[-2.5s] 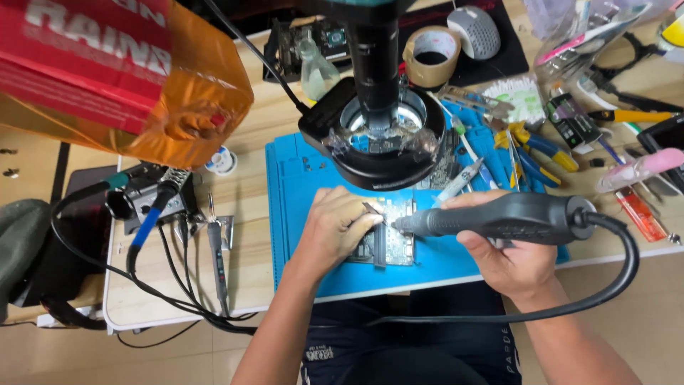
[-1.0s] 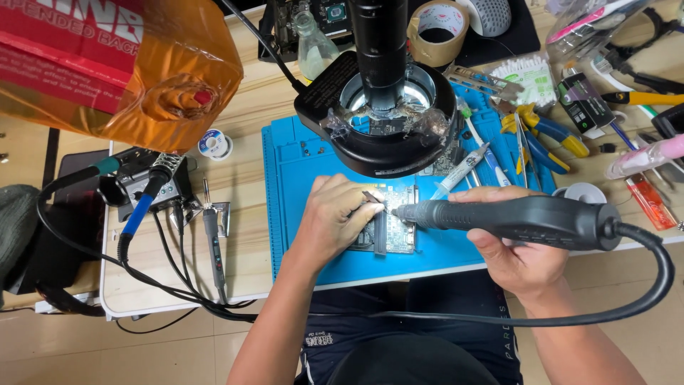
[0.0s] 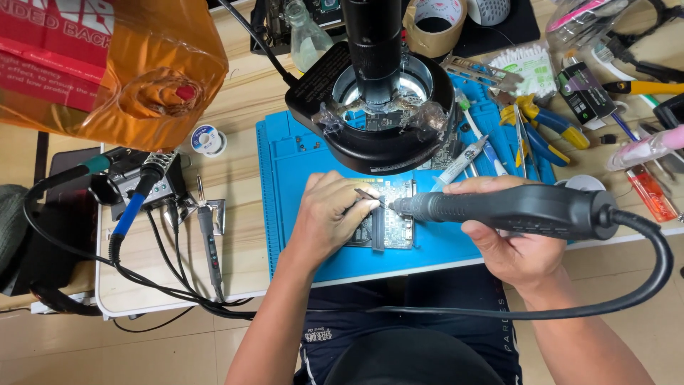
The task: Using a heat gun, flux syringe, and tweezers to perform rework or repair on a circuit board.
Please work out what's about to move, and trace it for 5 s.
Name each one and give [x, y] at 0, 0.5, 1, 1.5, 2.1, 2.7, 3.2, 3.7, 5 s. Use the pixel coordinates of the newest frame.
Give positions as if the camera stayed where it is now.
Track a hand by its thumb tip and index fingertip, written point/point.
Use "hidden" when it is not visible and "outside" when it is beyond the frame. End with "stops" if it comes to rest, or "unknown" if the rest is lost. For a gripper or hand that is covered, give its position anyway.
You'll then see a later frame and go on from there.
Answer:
right hand: [467, 223]/[467, 190] [467, 226]/[455, 198] stops

